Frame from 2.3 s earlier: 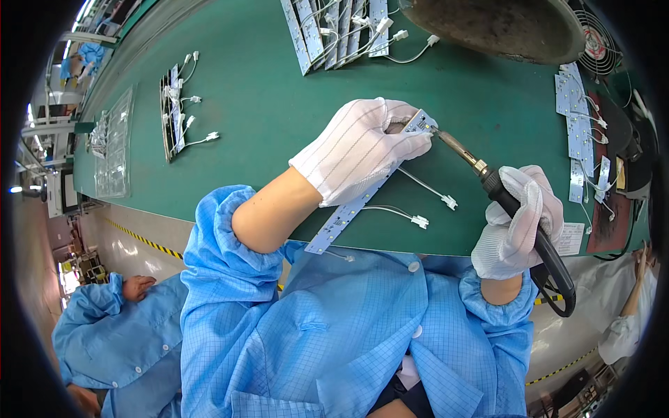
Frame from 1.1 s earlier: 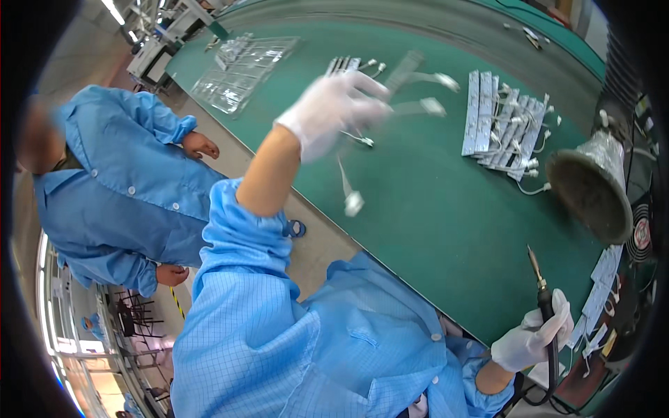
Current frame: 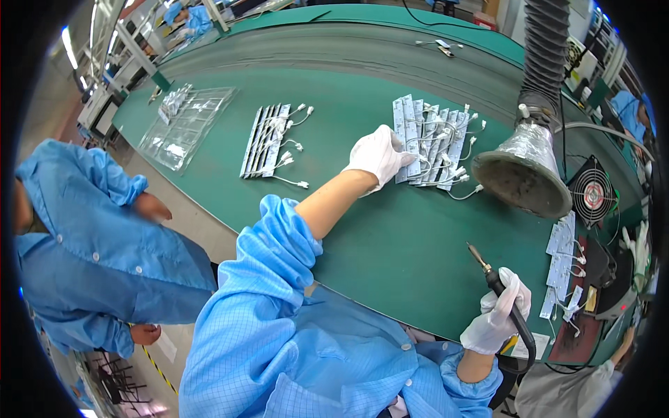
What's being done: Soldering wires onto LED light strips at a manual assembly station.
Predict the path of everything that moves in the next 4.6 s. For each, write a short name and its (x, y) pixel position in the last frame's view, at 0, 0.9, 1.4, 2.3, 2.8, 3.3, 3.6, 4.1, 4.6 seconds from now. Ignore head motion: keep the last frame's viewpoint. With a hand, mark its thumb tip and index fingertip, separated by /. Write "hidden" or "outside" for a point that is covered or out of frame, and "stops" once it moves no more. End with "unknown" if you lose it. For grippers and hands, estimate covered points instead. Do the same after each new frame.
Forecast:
soldering iron with black handle: (502, 292) (500, 289) (506, 283) (479, 292) (473, 288) (473, 290) (472, 296) (469, 296) (499, 291)
LED strip with white wires: (399, 139) (376, 102) (424, 246) (451, 240) (445, 241) (446, 242) (446, 241) (447, 240) (466, 254)
left hand: (417, 160)/(391, 142) (372, 123)/(358, 122) (375, 257)/(369, 235) (427, 254)/(429, 242) (431, 255)/(435, 239) (429, 253)/(435, 239) (431, 253)/(434, 239) (430, 253)/(432, 241) (452, 265)/(450, 232)
right hand: (509, 284)/(510, 273) (501, 283)/(516, 270) (515, 285)/(512, 268) (488, 287)/(478, 278) (475, 290)/(486, 282) (483, 296)/(487, 282) (482, 298)/(484, 285) (480, 298)/(482, 288) (501, 289)/(522, 285)

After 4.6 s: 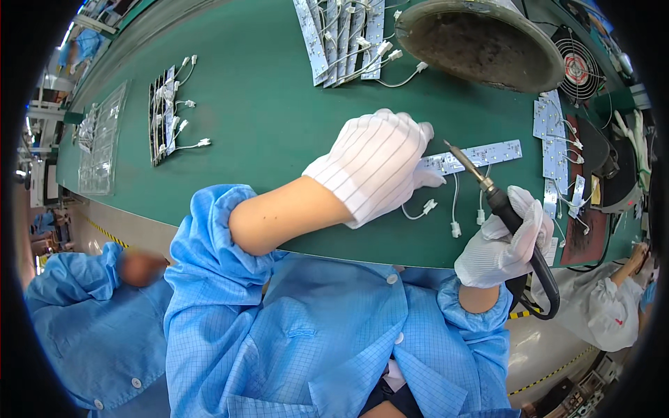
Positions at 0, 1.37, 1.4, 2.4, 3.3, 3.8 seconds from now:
soldering iron with black handle: (503, 207) (481, 216) (481, 216) (482, 220) (502, 193) (502, 199)
LED strip with white wires: (444, 164) (399, 166) (399, 167) (395, 164) (393, 138) (352, 176)
left hand: (432, 177)/(417, 133) (408, 178)/(407, 152) (409, 178)/(407, 152) (403, 174)/(397, 152) (414, 151)/(389, 134) (384, 173)/(361, 132)
right hand: (505, 202)/(534, 199) (482, 212)/(502, 204) (482, 212)/(501, 204) (489, 220)/(496, 205) (497, 194)/(526, 179) (509, 198)/(516, 177)

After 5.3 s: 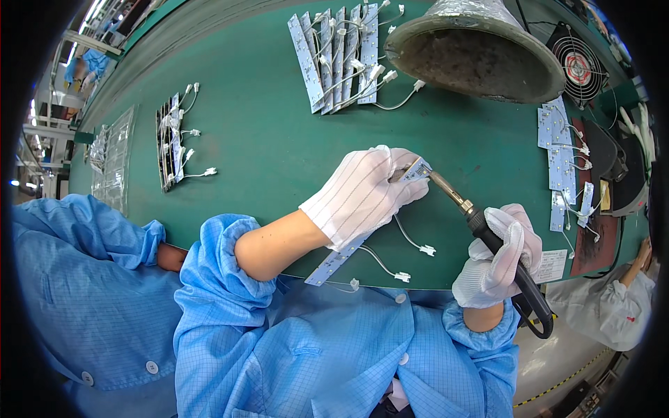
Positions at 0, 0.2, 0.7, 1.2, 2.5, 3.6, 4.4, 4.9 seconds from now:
soldering iron with black handle: (486, 232) (486, 232) (484, 231) (488, 232) (499, 223) (496, 209) (494, 205) (497, 202)
bundle of wired LED strips: (170, 141) (170, 141) (170, 141) (170, 141) (170, 141) (187, 129) outside outside
left hand: (420, 192)/(411, 171) (418, 191)/(409, 170) (421, 192)/(414, 169) (419, 188)/(410, 169) (382, 201)/(356, 127) (197, 144)/(172, 135) outside outside
right hand: (493, 234)/(511, 212) (500, 236)/(506, 223) (498, 234)/(502, 224) (499, 238)/(507, 218) (519, 233)/(525, 210) (499, 201)/(523, 187) (510, 186)/(494, 180) (513, 191)/(488, 184)

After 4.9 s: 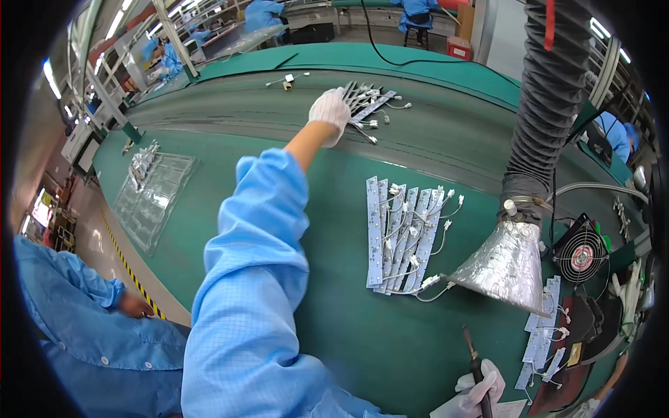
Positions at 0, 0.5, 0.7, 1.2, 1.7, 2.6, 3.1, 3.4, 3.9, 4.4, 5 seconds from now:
soldering iron with black handle: (479, 376) (476, 372) (477, 375) (493, 371) (464, 379) (448, 389) (448, 391) (446, 392) (481, 378) (472, 387) (456, 392)
bundle of wired LED strips: (353, 109) (340, 216) stops
LED strip with white wires: (373, 232) (381, 229) (350, 219) (395, 364) (426, 344) (429, 343) (428, 343) (429, 343) (402, 354) (419, 349) (418, 350)
left hand: (346, 102)/(345, 93) (396, 244)/(368, 246) (364, 218)/(366, 221) (376, 371)/(389, 329) (413, 347)/(424, 322) (413, 347)/(425, 327) (412, 349)/(422, 325) (412, 349)/(424, 324) (395, 360)/(386, 342) (426, 357)/(426, 334) (425, 356)/(421, 339)
right hand: (492, 371)/(477, 361) (483, 373)/(486, 354) (485, 371)/(485, 352) (499, 375)/(504, 358) (453, 378)/(471, 370) (453, 392)/(462, 379) (454, 392)/(460, 382) (452, 394)/(457, 384) (494, 377)/(485, 363) (480, 388)/(486, 376) (458, 396)/(466, 389)

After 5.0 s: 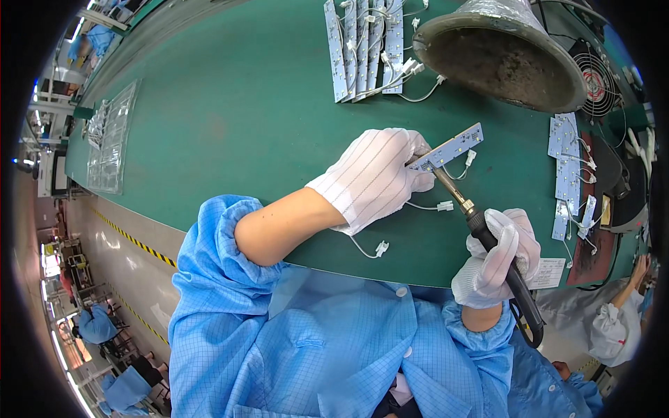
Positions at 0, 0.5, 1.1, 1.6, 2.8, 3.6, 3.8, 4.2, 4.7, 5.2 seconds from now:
soldering iron with black handle: (484, 234) (487, 235) (484, 236) (504, 235) (496, 231) (497, 234) (496, 233) (508, 229) (504, 220) (507, 225)
LED strip with white wires: (413, 170) (410, 170) (407, 169) (389, 183) (375, 203) (374, 201) (374, 201) (371, 203) (182, 104) (185, 113)
left hand: (427, 184)/(417, 164) (428, 181)/(416, 160) (426, 182)/(415, 156) (409, 202)/(396, 158) (438, 181)/(428, 157) (435, 177)/(425, 152) (436, 178)/(423, 153) (416, 171)/(402, 106) (196, 104)/(188, 95) (338, 61)/(307, 51)
right hand: (488, 241)/(497, 227) (497, 237)/(506, 222) (493, 238)/(498, 227) (507, 230)/(525, 223) (501, 229)/(516, 210) (493, 225)/(521, 221) (497, 231)/(511, 220) (516, 226)/(527, 216) (517, 222)/(524, 206) (509, 209)/(498, 194)

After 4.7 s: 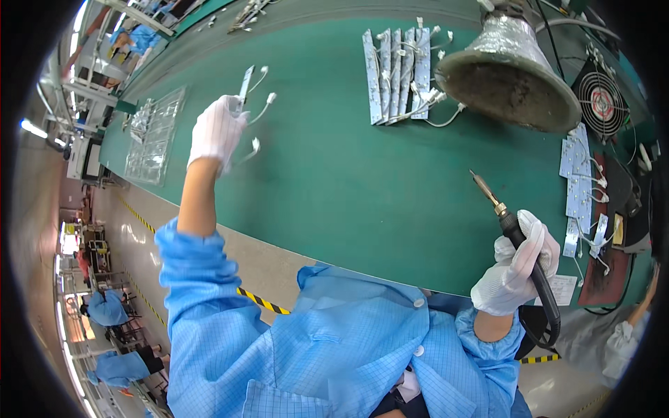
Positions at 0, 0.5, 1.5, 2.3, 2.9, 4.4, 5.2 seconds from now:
soldering iron with black handle: (514, 232) (516, 236) (569, 233) (507, 246) (508, 251) (517, 250) (510, 251)
LED strip with white wires: (372, 76) (372, 76) (412, 162) (461, 187) (462, 187) (447, 198) (445, 198)
left hand: (248, 115)/(240, 106) (375, 89)/(348, 77) (356, 202)/(366, 123) (448, 204)/(452, 182) (449, 204)/(452, 182) (458, 206)/(449, 188) (457, 206)/(447, 190)
right hand: (526, 234)/(532, 219) (518, 221)/(509, 208) (578, 222)/(554, 217) (524, 245)/(525, 227) (506, 248)/(530, 233) (514, 244)/(543, 234) (514, 251)/(525, 241)

